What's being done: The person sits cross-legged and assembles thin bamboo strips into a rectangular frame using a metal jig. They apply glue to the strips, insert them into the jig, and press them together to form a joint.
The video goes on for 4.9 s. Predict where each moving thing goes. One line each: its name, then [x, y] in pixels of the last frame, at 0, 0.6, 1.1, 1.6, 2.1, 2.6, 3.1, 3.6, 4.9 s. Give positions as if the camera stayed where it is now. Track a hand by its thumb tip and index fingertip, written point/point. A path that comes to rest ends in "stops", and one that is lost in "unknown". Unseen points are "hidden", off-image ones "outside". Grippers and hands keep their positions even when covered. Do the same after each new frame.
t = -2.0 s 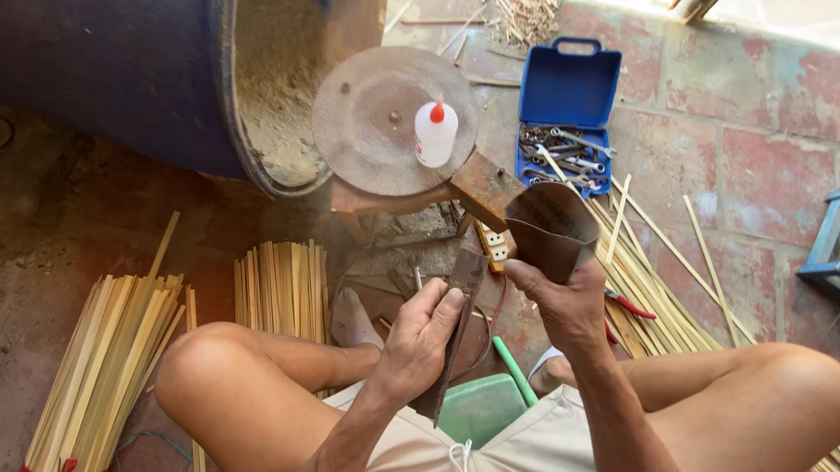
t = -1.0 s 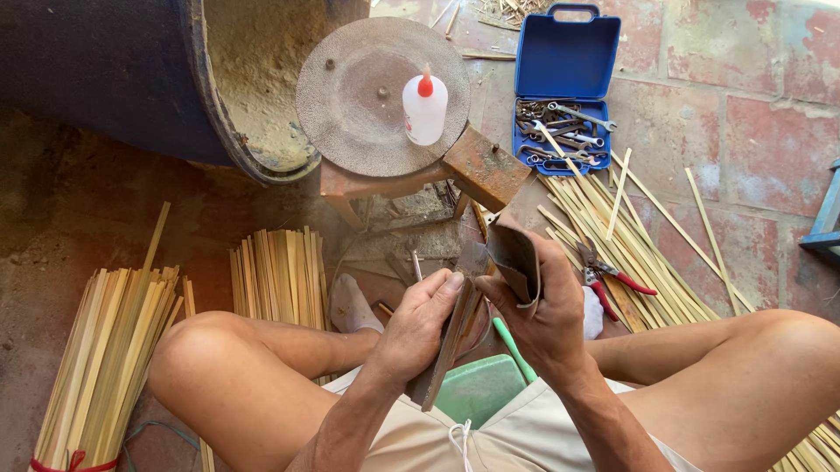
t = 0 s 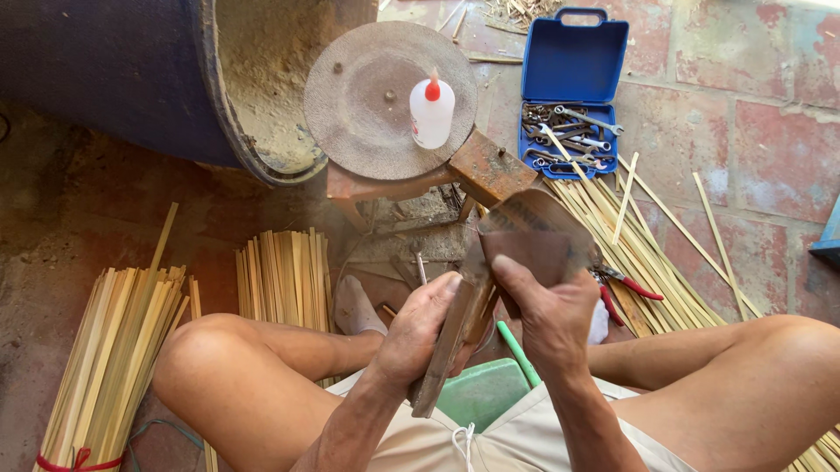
rusty metal jig: [454, 330] [454, 326] [452, 323] [449, 314] [447, 322] [452, 320] [451, 315] [446, 312] [460, 304]
folded brown sandpaper: [534, 241] [513, 223] [506, 235] [494, 221] [495, 249] [490, 248] [597, 170] [568, 225] hidden
left hand: [453, 277]/[481, 298] [446, 276]/[471, 294] [446, 270]/[470, 281] [439, 263]/[466, 273] [442, 264]/[470, 281] [444, 268]/[469, 283] [437, 275]/[468, 305] [443, 278]/[466, 307] [477, 329]/[474, 302]
right hand: [506, 260]/[514, 241] [481, 237]/[491, 231] [479, 246]/[488, 235] [467, 231]/[482, 212] [469, 253]/[483, 238] [473, 242]/[487, 221] [570, 185]/[569, 184] [557, 244]/[552, 240] [462, 335]/[466, 335]

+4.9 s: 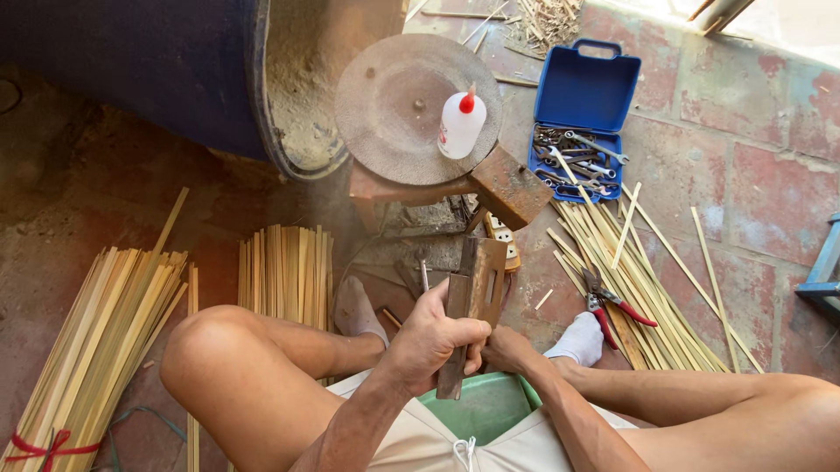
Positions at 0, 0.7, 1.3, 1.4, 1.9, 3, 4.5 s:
rusty metal jig: [472, 304] [488, 310] [507, 304] [505, 301] [491, 270] [501, 349] [526, 352]
left hand: [488, 330]/[486, 304] [500, 327]/[504, 316] [487, 325]/[498, 291] [479, 305]/[488, 259] [484, 272]/[484, 249] [510, 350]/[498, 327] [508, 370]/[511, 364]
right hand: [462, 340]/[465, 341] [517, 260]/[516, 273] [538, 270]/[517, 295] [535, 284]/[515, 269] [531, 290]/[521, 262] [557, 313]/[568, 294] [538, 299]/[551, 270]

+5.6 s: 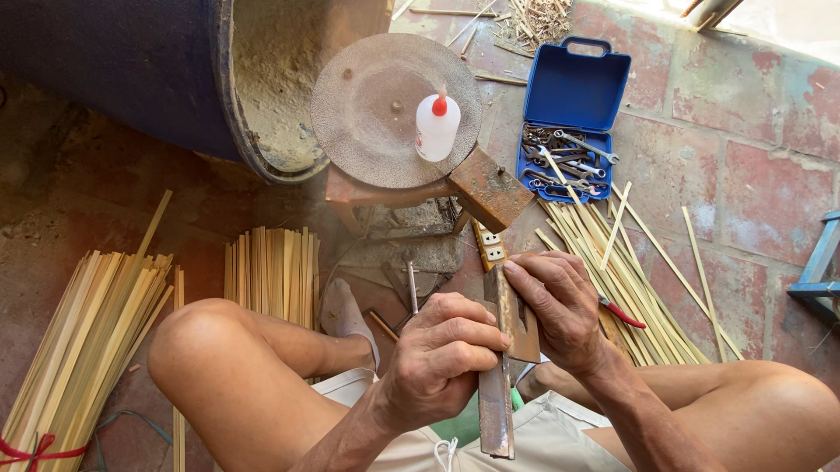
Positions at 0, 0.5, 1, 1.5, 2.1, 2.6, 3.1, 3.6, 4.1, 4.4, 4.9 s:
rusty metal jig: [503, 351] [502, 348] [464, 320] [451, 264] [426, 272] [459, 223] [479, 185] [472, 180] [475, 170] stops
white glue bottle with red cap: [437, 126] [437, 126] [437, 126] [437, 126] [484, 97] [538, 234] stops
left hand: [494, 352]/[486, 360] [493, 346]/[490, 353] [455, 331]/[463, 306] [417, 245]/[418, 234] [378, 263]/[379, 247] [404, 224]/[406, 211] [440, 173]/[427, 156] [433, 172]/[421, 149] [396, 200]/[367, 169] [419, 213]/[390, 180] [421, 205]/[394, 174]
right hand: [502, 298]/[508, 264] [501, 305]/[502, 263] [490, 314]/[490, 298] [494, 281]/[502, 240] [451, 122]/[485, 82] [514, 236]/[543, 218] [577, 234]/[583, 226] [504, 210]/[496, 213] [509, 198]/[506, 214] [516, 192]/[513, 206] [519, 191]/[516, 204]

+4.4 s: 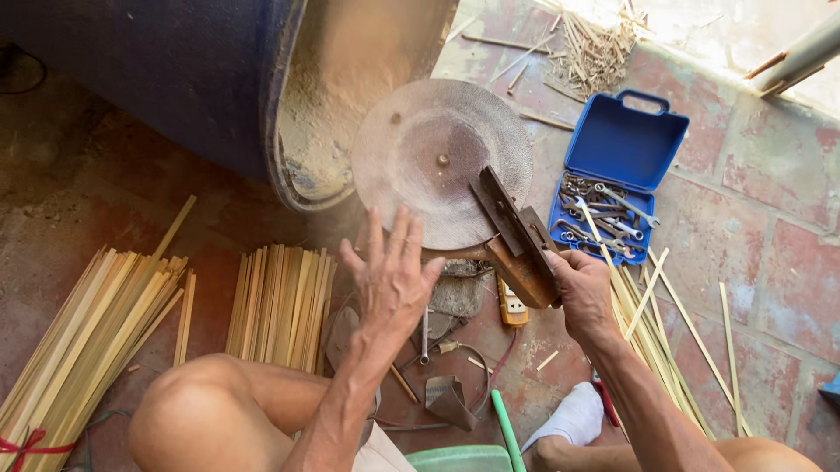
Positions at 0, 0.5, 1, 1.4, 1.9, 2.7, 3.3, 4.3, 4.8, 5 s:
rusty metal jig: [514, 229] [518, 228] [521, 229] [519, 228] [523, 223] [525, 221] [525, 221] [518, 207] [553, 259] [515, 298]
short bamboo strip: [547, 359] [547, 359] [547, 359] [547, 359] [547, 359] [559, 354] [521, 345] [564, 225] [558, 259] [555, 276]
left hand: [443, 261]/[417, 221] [447, 253]/[422, 217] [482, 273]/[468, 237] [506, 275]/[505, 236] [498, 271]/[499, 241] [475, 304]/[472, 284] [516, 324]/[522, 318] [500, 281]/[507, 278] [516, 293]/[534, 271] [518, 328]/[528, 292]
right hand: [549, 251]/[543, 265] [553, 251]/[547, 263] [550, 252]/[544, 266] [543, 258]/[537, 266] [542, 260]/[536, 266] [543, 355]/[554, 356] [532, 361]/[526, 357] [532, 249]/[555, 248] [596, 316]/[580, 315] [572, 336]/[538, 344]

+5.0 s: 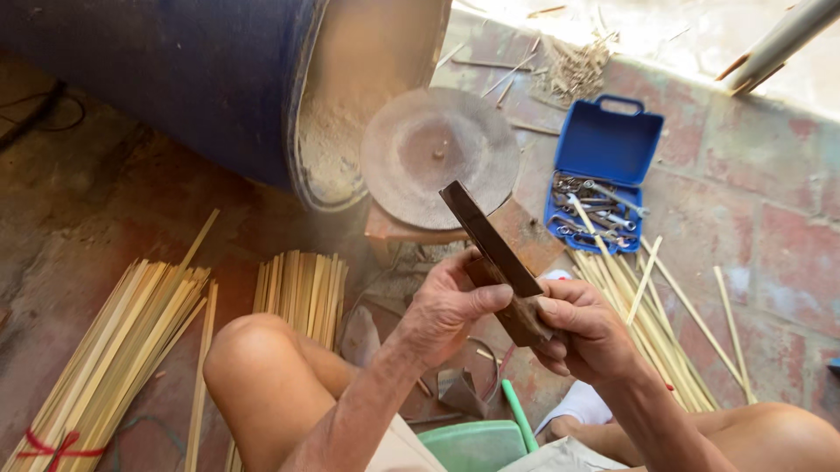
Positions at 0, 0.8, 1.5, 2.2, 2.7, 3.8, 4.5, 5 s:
rusty metal jig: [497, 266] [461, 283] [400, 270] [452, 283] [445, 296] [444, 296] [455, 285] [454, 290]
short bamboo strip: [538, 255] [523, 320] [534, 312] [488, 308] [489, 322] [484, 321] [485, 309] [490, 314]
left hand: [501, 291]/[510, 264] [483, 317]/[481, 278] [419, 296]/[410, 264] [479, 323]/[470, 279] [482, 333]/[467, 291] [485, 333]/[469, 289] [485, 320]/[482, 286] [488, 325]/[479, 291]
right hand: [552, 301]/[524, 313] [545, 341]/[554, 323] [562, 315]/[560, 306] [514, 329]/[527, 310] [513, 340]/[526, 324] [513, 340]/[524, 324] stops

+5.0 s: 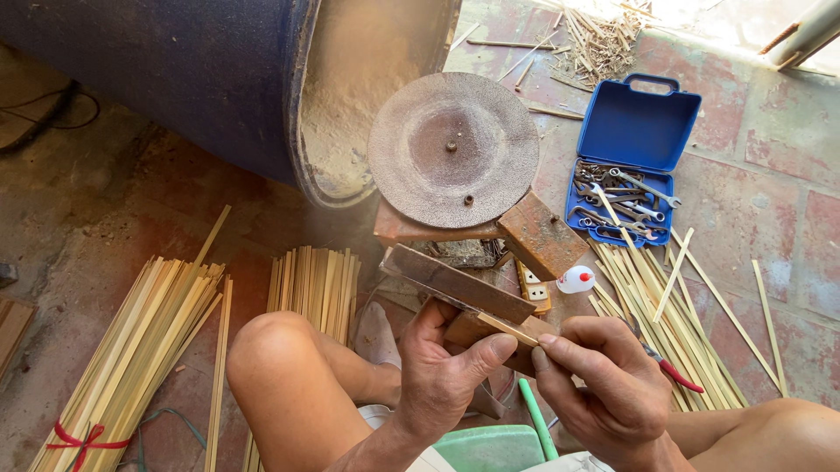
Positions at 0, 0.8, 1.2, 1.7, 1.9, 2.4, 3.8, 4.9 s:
rusty metal jig: [467, 302] [462, 294] [455, 308] [461, 310] [461, 311] [448, 313] [469, 295] [455, 317]
short bamboo strip: [508, 329] [509, 328] [509, 350] [513, 358] [513, 359] [505, 362] [518, 325] [508, 359]
left hand: [506, 340]/[495, 300] [499, 335]/[487, 291] [500, 357]/[490, 316] [500, 365]/[490, 314] [499, 366]/[490, 314] [485, 363]/[475, 314] [501, 332]/[492, 299] [497, 364]/[489, 323]
right hand: [537, 351]/[546, 332] [540, 353]/[550, 332] [539, 367]/[555, 355] [544, 376]/[556, 364] [544, 375]/[554, 365] [530, 404]/[566, 338] [541, 345]/[553, 334] [533, 382]/[549, 358]

